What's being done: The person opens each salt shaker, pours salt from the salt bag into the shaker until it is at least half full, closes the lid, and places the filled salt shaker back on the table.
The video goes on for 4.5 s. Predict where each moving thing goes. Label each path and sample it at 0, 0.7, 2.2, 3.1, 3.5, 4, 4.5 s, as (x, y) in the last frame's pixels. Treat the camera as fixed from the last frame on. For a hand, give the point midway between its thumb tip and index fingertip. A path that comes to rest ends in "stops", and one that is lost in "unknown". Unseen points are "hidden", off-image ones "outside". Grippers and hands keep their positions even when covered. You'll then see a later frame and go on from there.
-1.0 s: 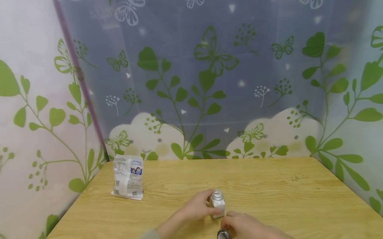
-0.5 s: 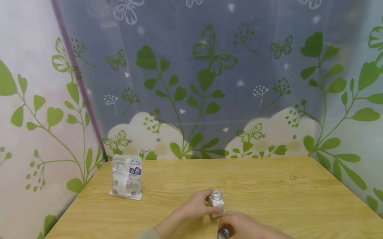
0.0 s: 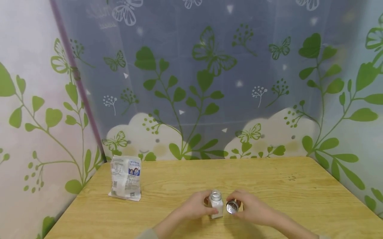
round silver metal salt shaker lid: (232, 207) (225, 194) (216, 193) stops
right hand: (227, 204) (220, 190) (213, 189) stops

